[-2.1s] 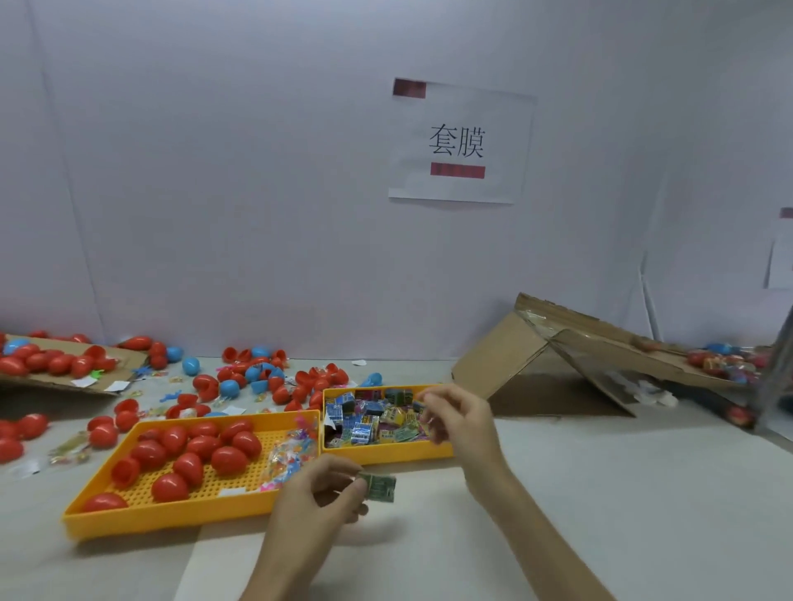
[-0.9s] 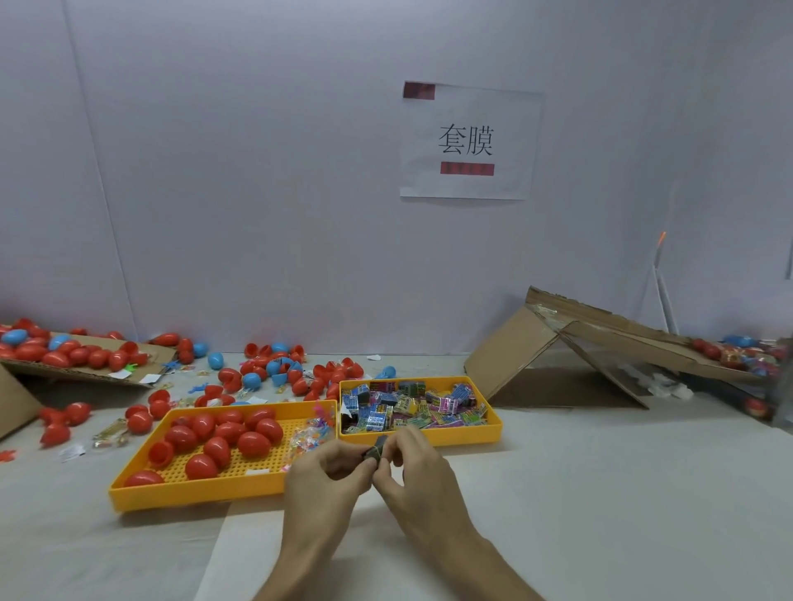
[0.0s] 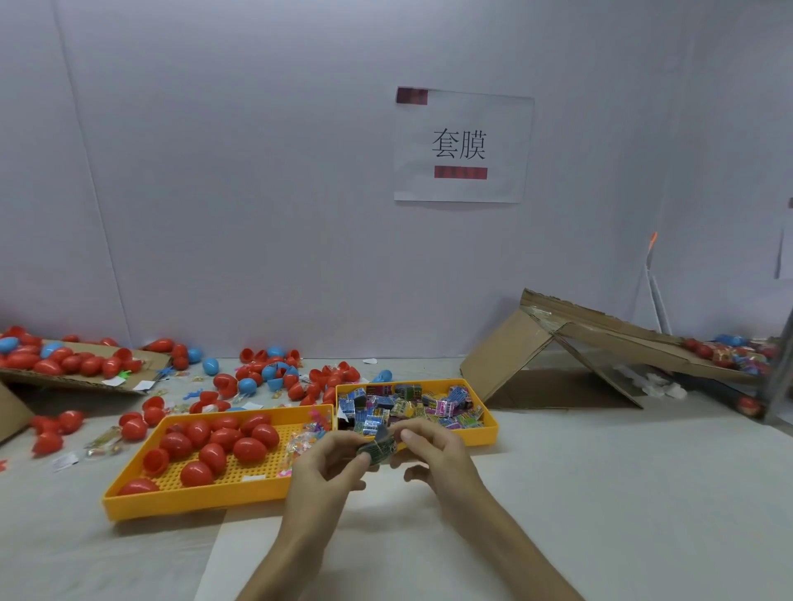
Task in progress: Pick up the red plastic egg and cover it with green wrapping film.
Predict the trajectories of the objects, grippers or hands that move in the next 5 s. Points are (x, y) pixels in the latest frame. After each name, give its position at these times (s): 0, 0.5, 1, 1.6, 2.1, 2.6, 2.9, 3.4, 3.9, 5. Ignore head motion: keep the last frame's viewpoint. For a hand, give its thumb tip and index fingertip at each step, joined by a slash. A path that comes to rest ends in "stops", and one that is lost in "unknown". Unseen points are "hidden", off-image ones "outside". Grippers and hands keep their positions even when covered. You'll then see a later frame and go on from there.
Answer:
bundle of printed film sleeves: (378, 450) (398, 469) (385, 464) (386, 477) (386, 470) (373, 445) (373, 444) (370, 447) (368, 445) (381, 447)
left hand: (364, 456)/(367, 445) (380, 463)/(384, 452) (368, 453)/(376, 441) (374, 462)/(383, 449) (370, 460)/(379, 451) (354, 444)/(354, 433) (362, 452)/(357, 443) (368, 456)/(364, 452) (365, 452)/(362, 449) (371, 455)/(371, 449)
right hand: (401, 434)/(387, 435) (387, 437)/(376, 447) (385, 455)/(374, 448) (378, 455)/(378, 464) (383, 457)/(383, 460) (392, 442)/(398, 448) (372, 460)/(378, 462) (381, 454)/(377, 450) (379, 453)/(380, 457) (397, 454)/(402, 457)

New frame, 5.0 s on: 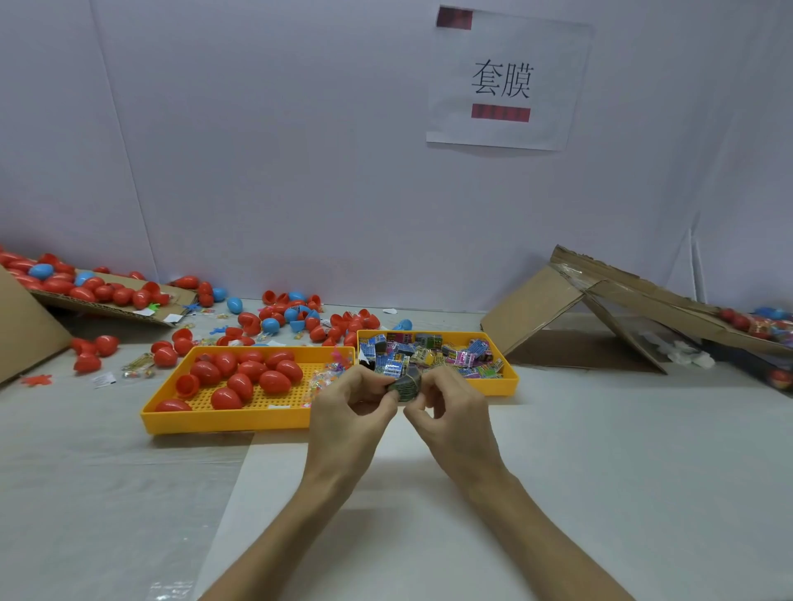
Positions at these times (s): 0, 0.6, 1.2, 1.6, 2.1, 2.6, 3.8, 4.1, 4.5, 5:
green wrapping film sleeve: hidden hidden hidden hidden hidden hidden hidden hidden (409, 394) (447, 378)
bundle of printed film sleeves: (404, 387) (389, 381) (393, 381) (398, 386) (400, 388) (388, 380) (389, 410) (386, 411) (391, 409) (408, 442)
left hand: (394, 393)/(395, 387) (375, 386)/(375, 378) (388, 391)/(379, 375) (394, 395)/(383, 374) (395, 396)/(376, 377) (387, 390)/(374, 374) (393, 388)/(386, 383) (392, 397)/(383, 381) (396, 401)/(385, 387) (405, 446)/(423, 420)
right hand: (419, 396)/(424, 398) (403, 388)/(406, 386) (406, 392)/(407, 390) (413, 393)/(415, 400) (414, 396)/(418, 405) (413, 385)/(410, 378) (408, 395)/(404, 393) (408, 394)/(402, 395) (422, 385)/(418, 385) (452, 366)/(448, 368)

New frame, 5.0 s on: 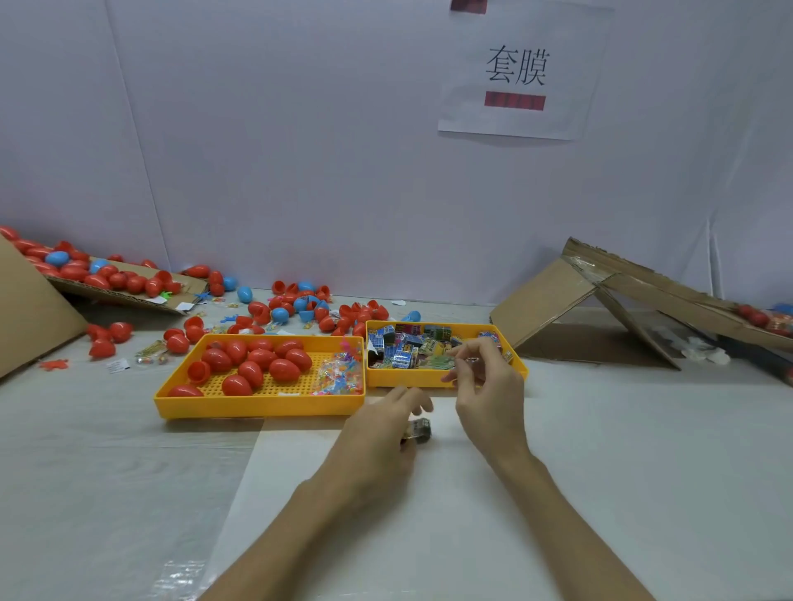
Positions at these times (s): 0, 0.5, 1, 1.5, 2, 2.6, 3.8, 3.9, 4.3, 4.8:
green wrapping film sleeve: (456, 369) (407, 380) (402, 386) (408, 383) (405, 385) (417, 392) (411, 386) (412, 381) (413, 366) (417, 374)
left hand: (413, 435)/(431, 410) (396, 380)/(399, 375) (397, 374)/(400, 372) (398, 386)/(394, 367) (414, 402)/(404, 381) (406, 388)/(411, 392) (401, 391)/(397, 387) (403, 384)/(399, 380) (317, 354)/(318, 338) (293, 384)/(286, 358)
right hand: (461, 357)/(457, 359) (417, 382)/(417, 359) (411, 376)/(407, 385) (420, 372)/(415, 385) (407, 384)/(410, 388) (410, 392)/(412, 376) (418, 386)/(415, 372) (423, 383)/(417, 366) (439, 368)/(421, 345) (438, 370)/(415, 350)

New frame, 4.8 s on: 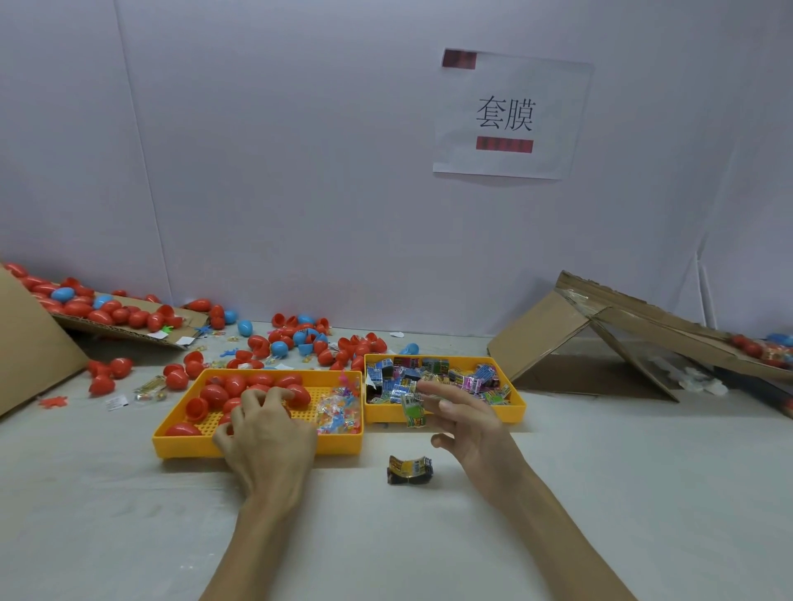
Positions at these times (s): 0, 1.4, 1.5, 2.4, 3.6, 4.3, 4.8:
left hand: (291, 421)/(284, 395) (399, 412)/(396, 405) (398, 413)/(395, 398) (395, 408)/(395, 401) (393, 405)/(391, 400) stops
right hand: (435, 407)/(412, 387) (429, 405)/(406, 392) (429, 406)/(405, 393) (433, 399)/(407, 389) (437, 394)/(404, 391) (440, 392)/(405, 392) (448, 388)/(411, 386)

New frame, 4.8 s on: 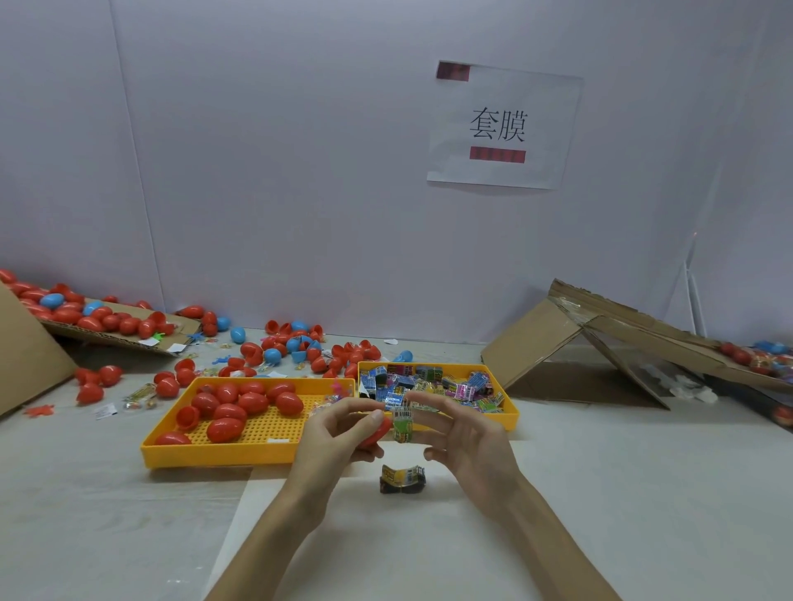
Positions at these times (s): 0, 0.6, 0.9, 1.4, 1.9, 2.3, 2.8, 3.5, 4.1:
left hand: (382, 411)/(384, 405) (391, 421)/(392, 409) (397, 425)/(391, 418) (406, 436)/(390, 411) (408, 438)/(389, 410) (406, 446)/(388, 417) (394, 424)/(387, 393) (395, 436)/(389, 405) (393, 423)/(394, 408)
right hand: (441, 397)/(404, 394) (437, 396)/(400, 393) (422, 411)/(407, 404) (399, 432)/(402, 419) (394, 440)/(403, 433) (399, 437)/(404, 428) (400, 435)/(409, 426) (409, 420)/(408, 417) (405, 423)/(406, 420)

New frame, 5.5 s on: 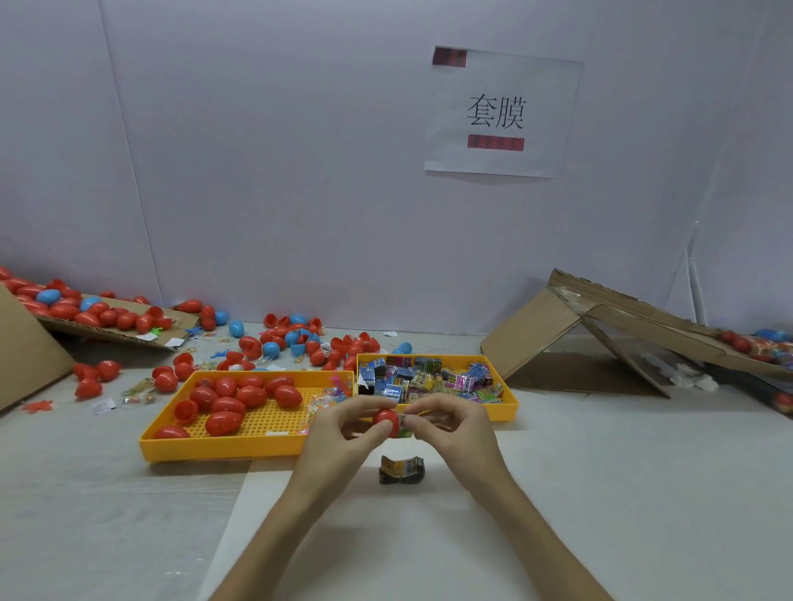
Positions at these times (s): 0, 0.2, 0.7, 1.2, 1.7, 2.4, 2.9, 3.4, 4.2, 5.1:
red plastic egg: (388, 423) (386, 423) (388, 429) (385, 412) (391, 410) (386, 409) (386, 408) stops
green wrapping film sleeve: (405, 426) (403, 426) (403, 429) (394, 395) (397, 393) (390, 393) stops
left hand: (393, 419)/(395, 401) (395, 420)/(399, 401) (400, 426)/(406, 411) (382, 406)/(382, 392) (382, 401)/(390, 395) (379, 399)/(390, 396) (382, 399)/(400, 394) (379, 398)/(397, 394) (384, 395)/(412, 399) (381, 387)/(411, 394)
right hand: (403, 418)/(404, 411) (402, 417)/(403, 410) (399, 418)/(401, 411) (382, 430)/(399, 409) (396, 420)/(406, 404) (397, 419)/(402, 401) (396, 419)/(403, 396) (390, 418)/(405, 384) (396, 417)/(405, 391) (396, 417)/(407, 385)

